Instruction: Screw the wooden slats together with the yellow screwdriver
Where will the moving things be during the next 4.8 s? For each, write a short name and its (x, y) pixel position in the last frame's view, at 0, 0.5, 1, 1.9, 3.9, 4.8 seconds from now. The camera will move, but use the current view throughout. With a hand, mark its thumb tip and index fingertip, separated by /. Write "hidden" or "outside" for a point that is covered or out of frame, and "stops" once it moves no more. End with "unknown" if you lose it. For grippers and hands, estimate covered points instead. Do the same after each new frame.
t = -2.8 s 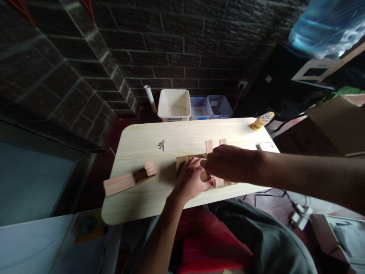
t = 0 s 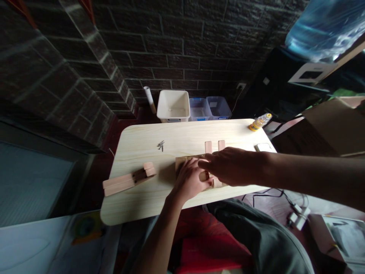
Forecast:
right hand: (216, 170)/(204, 166) (216, 168)/(213, 171) (219, 167)/(212, 169) (214, 171)/(208, 173) (213, 169)/(210, 169) unknown

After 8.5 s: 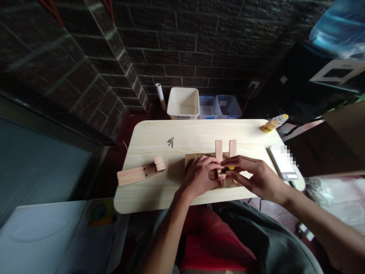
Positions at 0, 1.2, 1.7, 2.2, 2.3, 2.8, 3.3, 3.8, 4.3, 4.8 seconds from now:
right hand: (231, 175)/(219, 165) (222, 174)/(223, 170) (223, 167)/(227, 165) unknown

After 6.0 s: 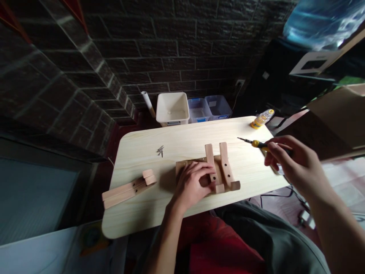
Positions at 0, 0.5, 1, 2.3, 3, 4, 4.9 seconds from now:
yellow and black screwdriver: (258, 144) (239, 140) (227, 143) (226, 143) (244, 139) (241, 156) (256, 154)
left hand: (216, 183)/(216, 176) (205, 171)/(210, 168) (206, 172)/(211, 162) (210, 171)/(211, 164) (208, 171)/(210, 163) (208, 170)/(207, 156) (201, 167)/(203, 159)
right hand: (266, 146)/(265, 149) (243, 141)/(240, 145) (229, 144)/(227, 148) (229, 145)/(227, 150) (242, 141)/(242, 144) (226, 155)/(223, 155) (247, 147)/(240, 153)

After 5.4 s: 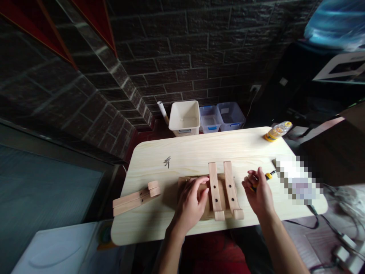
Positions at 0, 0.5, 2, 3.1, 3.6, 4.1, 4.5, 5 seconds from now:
yellow and black screwdriver: (267, 177) (265, 175) (257, 180) (251, 178) (247, 180) (244, 181) (245, 181) (252, 180)
left hand: (205, 190)/(208, 181) (189, 183)/(191, 179) (187, 182)/(187, 171) (216, 200)/(217, 191) (216, 199)/(217, 190) (217, 199)/(218, 189) (216, 199)/(218, 188) (214, 199)/(215, 188)
right hand: (259, 167)/(251, 173) (255, 167)/(248, 171) (242, 172)/(234, 171) (237, 173)/(231, 171) (235, 175)/(229, 172) (233, 176)/(228, 178) (233, 176)/(229, 182) (242, 173)/(232, 173)

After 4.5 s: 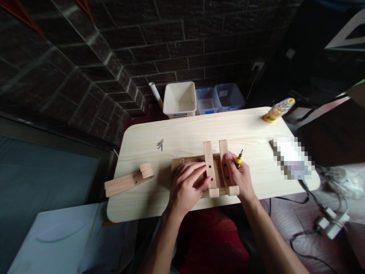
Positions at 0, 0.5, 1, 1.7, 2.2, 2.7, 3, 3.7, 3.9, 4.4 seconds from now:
yellow and black screwdriver: (238, 161) (246, 159) (257, 161) (258, 161) (252, 160) (252, 159) (256, 161) (264, 156) (261, 152) (260, 142)
left hand: (208, 178)/(210, 168) (206, 179)/(207, 168) (200, 180)/(204, 167) (201, 180)/(205, 167) (211, 182)/(211, 168) (201, 178)/(206, 165) (194, 173)/(198, 165) (125, 170)/(128, 168) (141, 150)/(143, 148) (161, 151)/(159, 153)
right hand: (226, 155)/(222, 162) (236, 152)/(226, 153) (252, 151)/(239, 156) (253, 150)/(241, 158) (245, 149)/(233, 159) (244, 149)/(233, 159) (250, 150)/(240, 160) (261, 143)/(249, 154) (258, 139)/(246, 149) (257, 132)/(246, 139)

